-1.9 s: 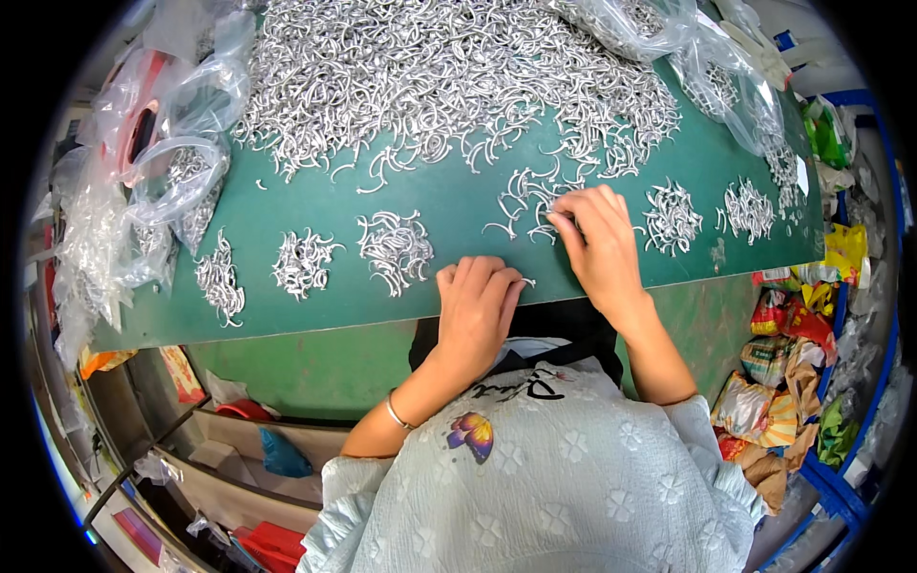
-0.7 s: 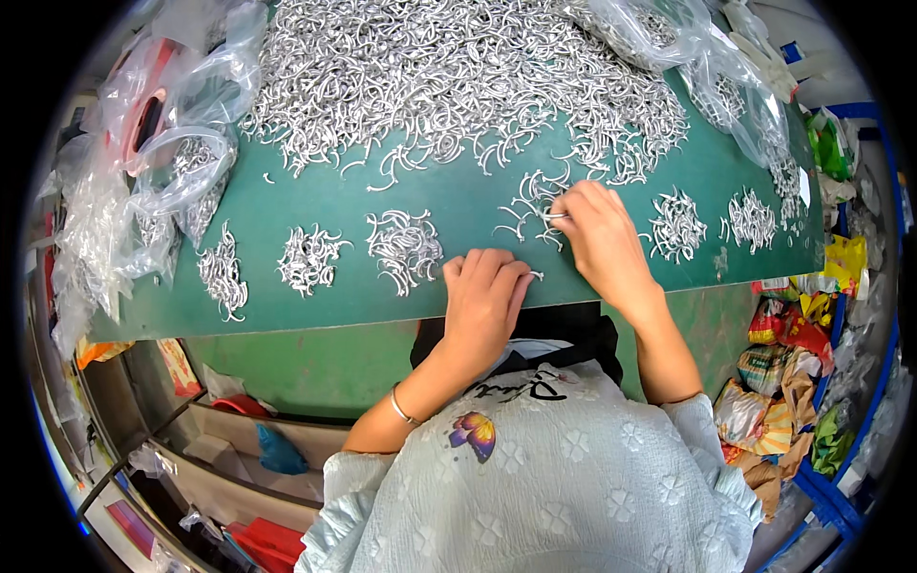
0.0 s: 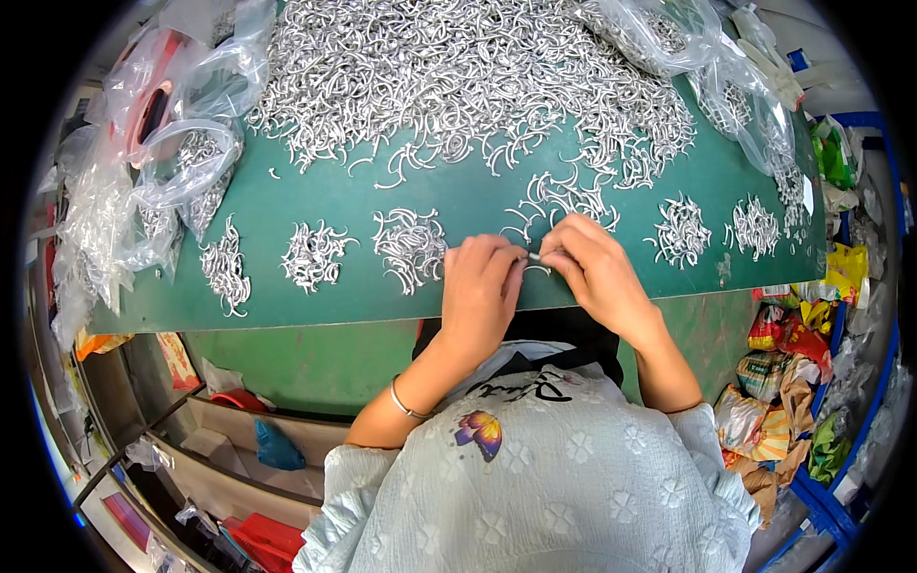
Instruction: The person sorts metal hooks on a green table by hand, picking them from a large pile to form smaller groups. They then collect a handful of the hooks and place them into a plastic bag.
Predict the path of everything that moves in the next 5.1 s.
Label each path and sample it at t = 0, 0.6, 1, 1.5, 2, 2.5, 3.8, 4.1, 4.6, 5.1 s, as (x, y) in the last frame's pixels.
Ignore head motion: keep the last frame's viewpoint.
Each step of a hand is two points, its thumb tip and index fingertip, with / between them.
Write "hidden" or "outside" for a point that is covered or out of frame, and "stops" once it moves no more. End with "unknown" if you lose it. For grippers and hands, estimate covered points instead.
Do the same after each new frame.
handful of silver hooks: (524, 258) (519, 266) (520, 273) (517, 266) (513, 259) (509, 251) (632, 272) (758, 234) hidden hidden
left hand: (514, 266)/(520, 247) (506, 245)/(536, 239) (515, 264)/(536, 258) (499, 259)/(513, 247) (507, 218)/(507, 206) (501, 225)/(538, 219) (634, 302)/(680, 278) (587, 266)/(609, 244) (559, 272)/(579, 256) (555, 275)/(572, 262)
right hand: (548, 258)/(552, 250) (533, 254)/(532, 244) (532, 207)/(536, 197) (549, 199)/(552, 188) (574, 197)/(578, 188) (568, 213)/(572, 189) (637, 219)/(620, 215) (766, 212)/(757, 205) (623, 231)/(630, 221) (597, 233)/(602, 225)

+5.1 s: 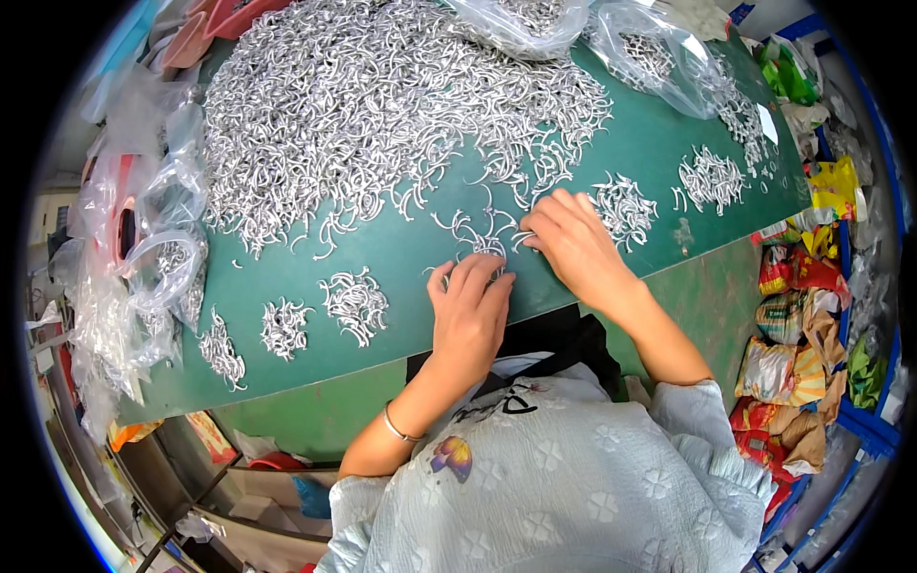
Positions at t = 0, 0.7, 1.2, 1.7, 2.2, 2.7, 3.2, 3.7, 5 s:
curved silver hook: hidden (553, 196) (558, 190) (558, 181) (530, 202) (631, 164) hidden hidden hidden
right hand: (532, 241)/(533, 232) (555, 203)/(555, 195) (556, 201)/(551, 191) (564, 189)/(561, 175) (540, 210)/(537, 199) (643, 177)/(647, 174) (666, 154)/(674, 141) (693, 165)/(698, 166) (531, 232)/(516, 193)

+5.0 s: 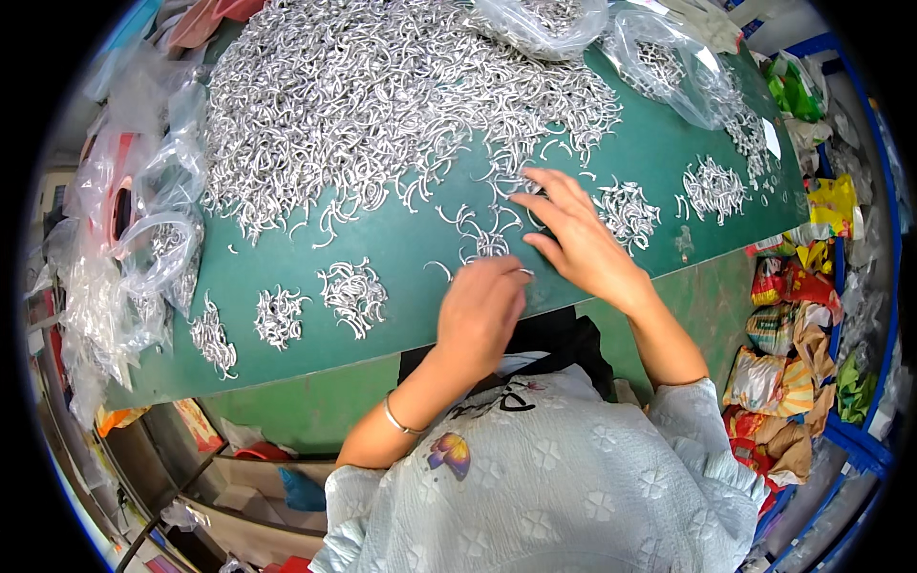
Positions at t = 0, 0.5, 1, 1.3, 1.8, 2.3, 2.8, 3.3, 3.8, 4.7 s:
left hand: (510, 287)/(521, 275) (363, 309)/(329, 281) (337, 311)/(303, 291) (292, 325)/(257, 311) (310, 312)/(285, 296) (322, 299)/(307, 291) (298, 300)/(282, 292) (461, 299)/(463, 270) (455, 294)/(464, 277) (473, 285)/(483, 270)
right hand: (534, 231)/(523, 191) (566, 205)/(559, 186) (566, 206)/(559, 191) (573, 203)/(566, 190) (568, 206)/(563, 193) (565, 209)/(560, 196) (506, 272)/(488, 215) (539, 170)/(539, 145) (501, 222)/(503, 215) (604, 199)/(608, 188)

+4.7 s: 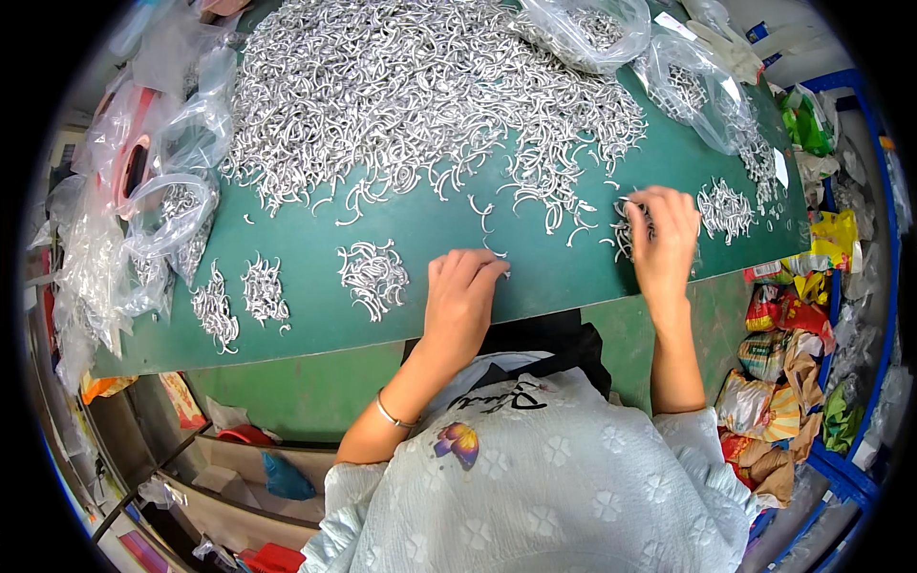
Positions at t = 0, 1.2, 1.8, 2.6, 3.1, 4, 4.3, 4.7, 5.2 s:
curved silver hook: hidden hidden hidden hidden hidden hidden (523, 223) (494, 239) (466, 289)
left hand: (492, 277)/(504, 263) (488, 303)/(503, 289) (485, 312)/(499, 295) (534, 275)/(529, 256) (485, 285)/(483, 272) (475, 318)/(481, 301) (473, 324)/(483, 302) (477, 318)/(486, 296) (477, 305)/(472, 281)
right hand: (624, 208)/(629, 198) (521, 163)/(498, 149) (519, 239)/(521, 230) (566, 230)/(567, 219) (527, 251)/(517, 232) (528, 256)/(516, 230) (541, 235)/(536, 223) (522, 238)/(520, 226) (500, 308)/(490, 302)

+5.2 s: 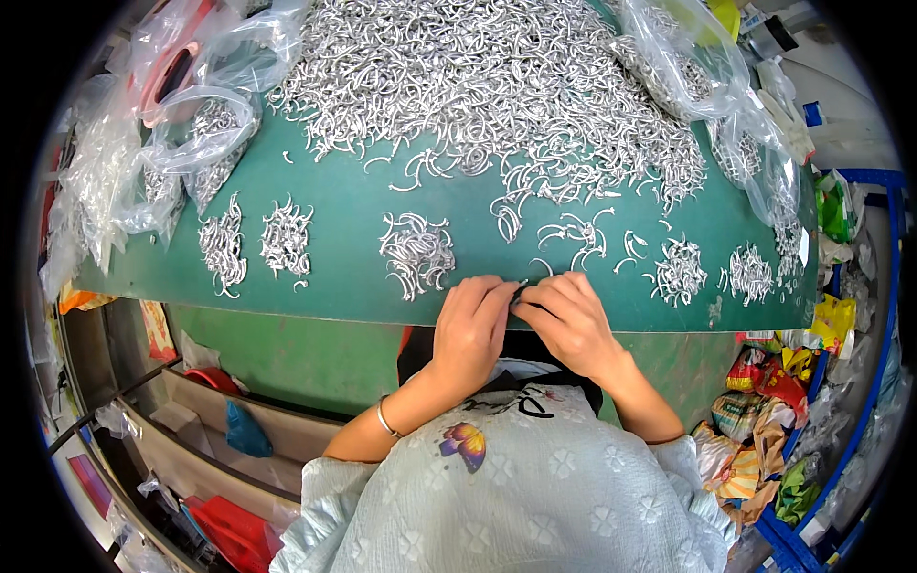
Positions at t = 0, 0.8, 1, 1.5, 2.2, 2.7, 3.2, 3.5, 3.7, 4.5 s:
curved silver hook: hidden hidden hidden hidden (588, 265) (601, 263) (592, 266) (481, 264) (487, 264) hidden
curved silver hook: (519, 291) (539, 295) stops
left hand: (508, 307)/(512, 283) (510, 313)/(525, 297) (513, 317)/(530, 303) (508, 321)/(526, 307) (501, 322)/(522, 308) (501, 320)/(520, 308) (506, 326)/(525, 311) (512, 338)/(533, 314) (518, 340)/(539, 318) (517, 327)/(532, 320)
right hand: (531, 315)/(524, 307) (598, 237)/(604, 221) (611, 222)/(613, 214) (596, 258)/(596, 230) (593, 264)/(599, 255) (606, 272)/(611, 262) (589, 278)/(598, 272) (489, 273)/(495, 263) (494, 271)/(501, 263) (625, 266)/(632, 252)

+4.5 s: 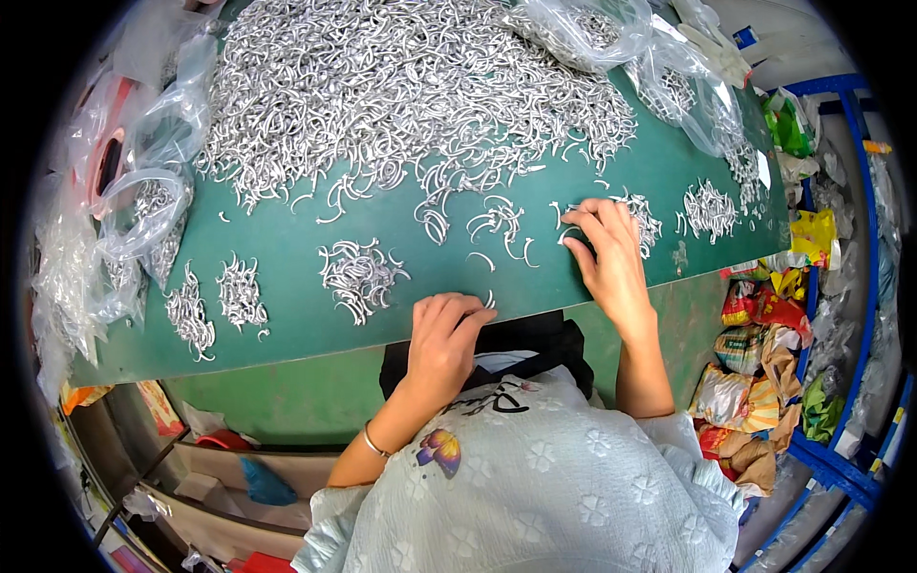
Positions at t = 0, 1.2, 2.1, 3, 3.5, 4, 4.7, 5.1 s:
left hand: (477, 324)/(489, 314) (474, 322)/(488, 295) (483, 316)/(493, 291) (486, 315)/(495, 297) (431, 242)/(440, 218) (460, 267)/(464, 241) (467, 269)/(477, 257) (462, 260)/(463, 250)
right hand: (573, 237)/(576, 221) (505, 263)/(502, 255) (500, 191)/(497, 176) (503, 214)/(505, 182) (520, 219)/(524, 203) (505, 250)/(504, 239) (520, 254)/(518, 239) (525, 250)/(522, 235)

